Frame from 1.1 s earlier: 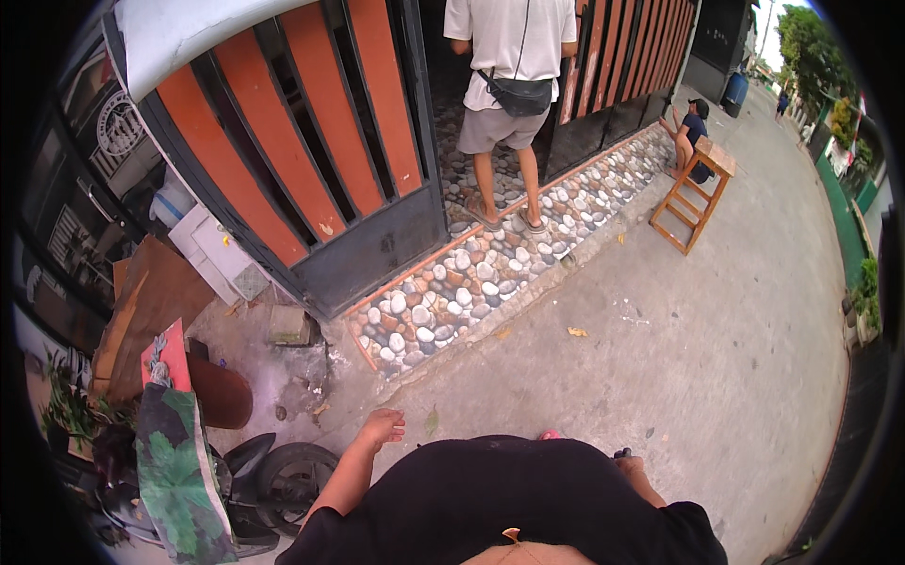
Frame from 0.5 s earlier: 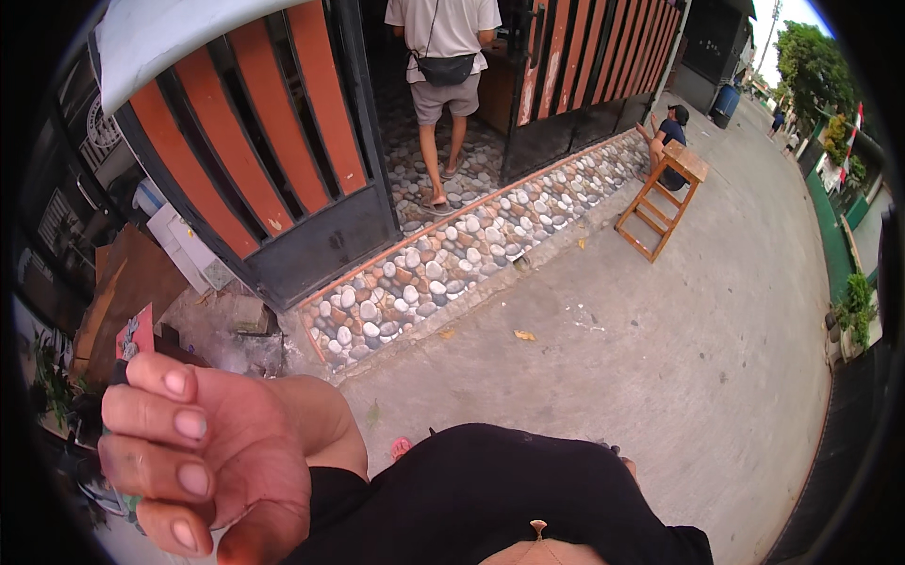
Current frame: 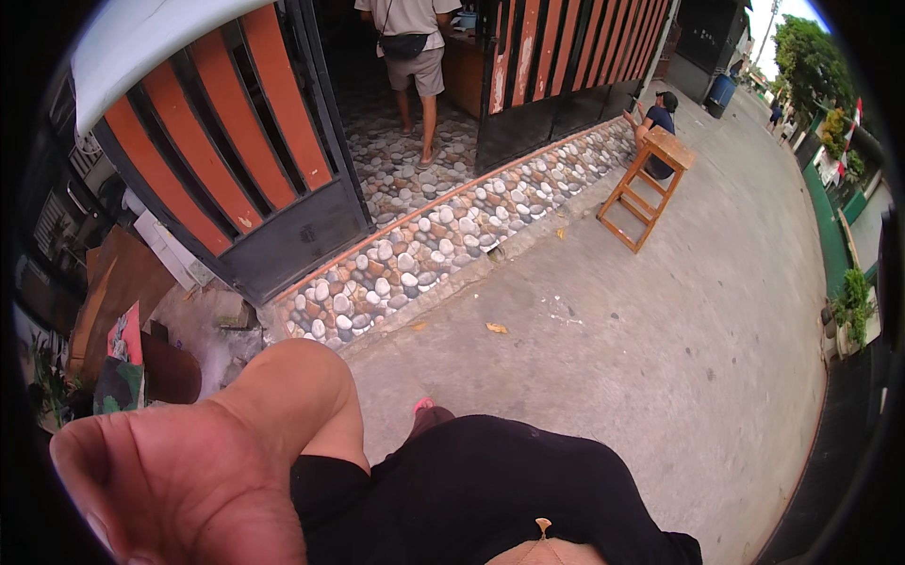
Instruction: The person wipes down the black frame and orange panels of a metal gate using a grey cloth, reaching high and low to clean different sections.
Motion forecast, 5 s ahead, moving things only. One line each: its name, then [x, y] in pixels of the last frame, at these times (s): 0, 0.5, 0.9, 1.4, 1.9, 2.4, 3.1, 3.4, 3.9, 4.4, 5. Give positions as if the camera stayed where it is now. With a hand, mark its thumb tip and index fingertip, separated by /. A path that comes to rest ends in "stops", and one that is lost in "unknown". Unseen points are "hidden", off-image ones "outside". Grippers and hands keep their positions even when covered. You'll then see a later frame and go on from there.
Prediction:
grey cloth: hidden hidden hidden hidden [617, 206] [581, 145] outside outside outside outside outside
right hand: [597, 467]/[601, 468] [614, 416]/[616, 419] [630, 354]/[632, 358] [666, 294]/[667, 300] [619, 204]/[615, 207] [587, 143]/[580, 140] [534, 6]/outside outside outside outside outside

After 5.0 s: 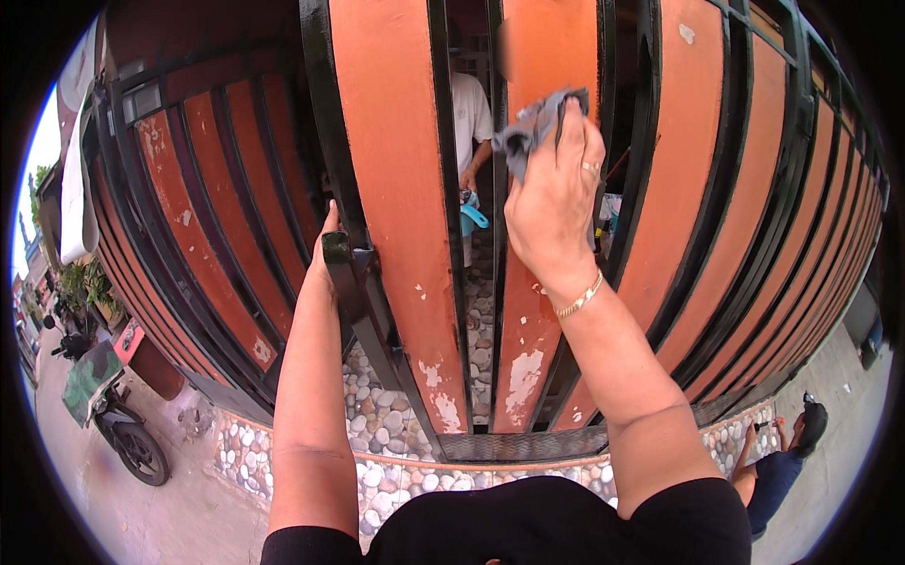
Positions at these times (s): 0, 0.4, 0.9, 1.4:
grey cloth: [537, 124] [517, 54] [602, 106] [639, 238]
left hand: [334, 198]/[364, 207] [327, 198]/[359, 208] [310, 199]/[336, 202] [294, 209]/[313, 204]
right hand: [536, 159]/[549, 118] [533, 96]/[529, 51] [626, 148]/[617, 95] [638, 256]/[660, 220]

